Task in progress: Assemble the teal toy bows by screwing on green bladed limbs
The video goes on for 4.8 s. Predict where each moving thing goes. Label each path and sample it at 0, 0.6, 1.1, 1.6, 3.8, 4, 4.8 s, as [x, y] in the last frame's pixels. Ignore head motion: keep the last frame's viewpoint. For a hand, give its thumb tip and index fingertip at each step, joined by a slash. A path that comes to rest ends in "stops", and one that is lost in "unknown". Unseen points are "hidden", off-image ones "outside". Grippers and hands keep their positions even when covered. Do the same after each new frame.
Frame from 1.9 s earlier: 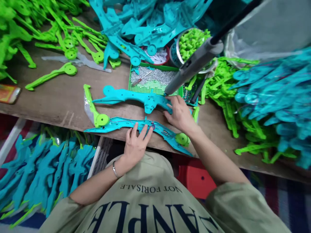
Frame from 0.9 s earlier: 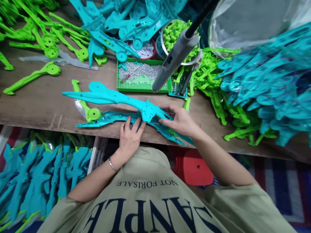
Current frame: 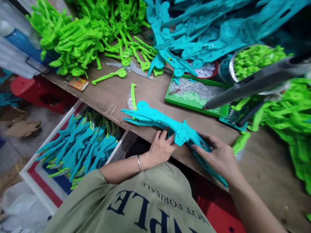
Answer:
teal bow cover shell: [182, 133] [184, 134] [183, 126] [180, 126] stops
teal bow base shell: [168, 133] [170, 131] [170, 129] [170, 127] [174, 131] [166, 130] [139, 125]
small red-handled screwdriver: [180, 89] [180, 89] [180, 89] [180, 89] hidden [152, 96] [147, 115]
left hand: [173, 145]/[180, 141] [172, 146]/[180, 142] [172, 143]/[183, 136] [172, 141]/[182, 136] [179, 151]/[183, 143] unknown
right hand: [194, 144]/[195, 134] [192, 145]/[194, 135] [195, 139]/[197, 128] [195, 109]/[182, 103] [135, 125]/[130, 125] [144, 104]/[142, 103] [140, 119]/[145, 116]

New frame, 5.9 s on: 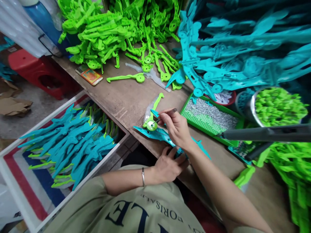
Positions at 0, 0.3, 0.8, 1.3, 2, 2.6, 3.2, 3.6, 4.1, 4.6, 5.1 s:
teal bow cover shell: [195, 144] [195, 144] [195, 144] [200, 149] [200, 149] [225, 157] [202, 157] [191, 155] [190, 156] [188, 157] [194, 157]
teal bow base shell: [171, 142] [178, 147] [178, 146] [178, 146] [178, 143] [182, 144] [177, 148] [176, 149] [175, 148] [172, 146] hidden
small red-handled screwdriver: [167, 113] [178, 109] [196, 112] [195, 116] [195, 116] hidden hidden hidden hidden hidden hidden
left hand: [181, 166]/[189, 161] [181, 164]/[191, 159] [181, 162]/[190, 158] [181, 161]/[191, 157] [182, 160]/[192, 156] [183, 159]/[190, 155] [182, 163]/[186, 161] [183, 166]/[185, 162] [182, 168]/[183, 162] [173, 163]/[180, 163] [176, 158]/[181, 155]
right hand: [161, 114]/[158, 118] [177, 113]/[171, 109] [193, 113]/[189, 112] [195, 157]/[195, 139] [203, 159]/[200, 146] [219, 164]/[219, 148] [206, 165]/[204, 151] [198, 163]/[195, 152] [196, 164]/[194, 152] [195, 163]/[192, 150] [195, 162]/[192, 149]

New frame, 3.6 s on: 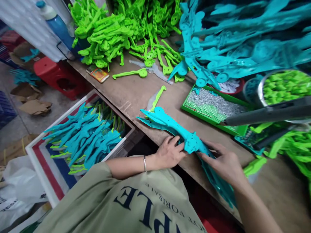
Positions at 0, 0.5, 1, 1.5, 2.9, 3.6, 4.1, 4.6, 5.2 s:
teal bow cover shell: [191, 142] [190, 143] [188, 143] [192, 141] [204, 143] [203, 144] [210, 144] [206, 140] [201, 133]
green bladed limb: [156, 99] [156, 99] [156, 99] [156, 99] [157, 96] [160, 95] [163, 95] [168, 92] [170, 89]
green bladed limb: [254, 167] [254, 167] [254, 167] [254, 167] [251, 166] [259, 164] [265, 168] [261, 168] [250, 163]
left hand: [184, 154]/[187, 151] [183, 156]/[185, 151] [175, 151]/[181, 151] [176, 144]/[181, 141] [195, 146]/[190, 135] [192, 146]/[189, 137] [202, 149]/[200, 136] [234, 174]/[216, 166] [243, 193]/[222, 183]
right hand: [199, 151]/[198, 141] [198, 152]/[196, 141] [196, 151]/[193, 139] [196, 150]/[193, 138] [190, 140]/[186, 144] [212, 155]/[210, 154] [208, 158]/[204, 152] [203, 148]/[201, 150] [208, 140]/[203, 152]

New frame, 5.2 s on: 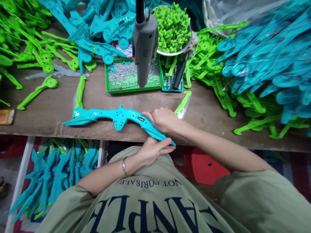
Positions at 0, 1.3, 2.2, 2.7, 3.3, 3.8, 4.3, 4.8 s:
teal bow cover shell: [120, 118] [121, 117] [127, 117] [123, 119] [122, 120] [125, 121] [134, 120] [140, 124]
green bladed limb: [80, 93] [78, 93] [96, 90] [92, 89] [77, 94] [73, 97] [83, 99] [92, 101]
green bladed limb: [183, 106] [182, 104] [176, 102] [173, 106] [172, 108] [173, 110] [177, 111] [182, 113]
left hand: [172, 138]/[168, 137] [162, 127]/[159, 128] [161, 136]/[155, 137] [161, 137]/[153, 136] [163, 136]/[156, 134] [173, 138]/[171, 139] [176, 162]/[174, 154] [99, 117]/[92, 115]
right hand: [142, 113]/[152, 121] [144, 112]/[150, 119] [165, 138]/[155, 126] [161, 139]/[152, 127] [132, 115]/[138, 120] [122, 113]/[134, 117] [132, 113]/[140, 118] [144, 116]/[150, 119]

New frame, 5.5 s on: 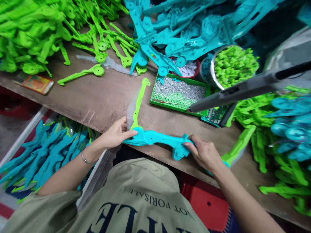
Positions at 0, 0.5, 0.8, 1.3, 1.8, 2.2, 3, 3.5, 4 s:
teal bow cover shell: [180, 147] [180, 146] [178, 145] [180, 143] [173, 143] [173, 141] [176, 133] stops
green bladed limb: [138, 104] [137, 107] [139, 106] [139, 106] [138, 111] [139, 110] [135, 102] [137, 101] [137, 96]
green bladed limb: [239, 146] [237, 140] [223, 140] [218, 143] [194, 139] [195, 137] [217, 140] [219, 142] [215, 146]
left hand: [140, 133]/[136, 125] [140, 136]/[136, 127] [142, 133]/[138, 124] [142, 132]/[139, 123] [132, 147]/[136, 133] [132, 145]/[138, 128] [135, 129]/[133, 129] [134, 126]/[130, 129] [136, 123]/[140, 125]
right hand: [184, 140]/[186, 144] [188, 138]/[187, 145] [185, 131]/[185, 136] [143, 122]/[150, 131] [143, 125]/[152, 139] [143, 123]/[152, 138] [141, 112]/[148, 122] [140, 111]/[147, 119] [141, 110]/[146, 117]

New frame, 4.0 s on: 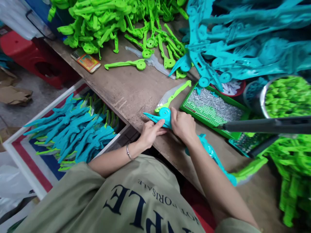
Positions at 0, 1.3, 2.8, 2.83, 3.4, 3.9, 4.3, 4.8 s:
teal bow cover shell: [202, 143] [202, 140] [202, 137] [202, 137] [208, 142] [195, 135] [200, 134] [202, 139]
green bladed limb: [250, 170] [261, 165] [267, 151] [267, 151] [245, 155] [241, 155] [250, 158] [273, 154]
gray hanging electric screwdriver: [267, 126] [267, 126] [262, 107] [261, 107] [239, 122] [214, 113] [199, 108] [276, 107]
left hand: [168, 120]/[166, 124] [155, 113]/[152, 117] [156, 112]/[153, 116] [156, 112]/[153, 116] [156, 113]/[154, 118] [155, 114]/[154, 119] [155, 113]/[152, 118] [156, 112]/[152, 110]
right hand: [171, 110]/[171, 119] [172, 110]/[171, 116] [231, 91]/[235, 94] [231, 91]/[235, 94] [185, 107]/[191, 100] unknown

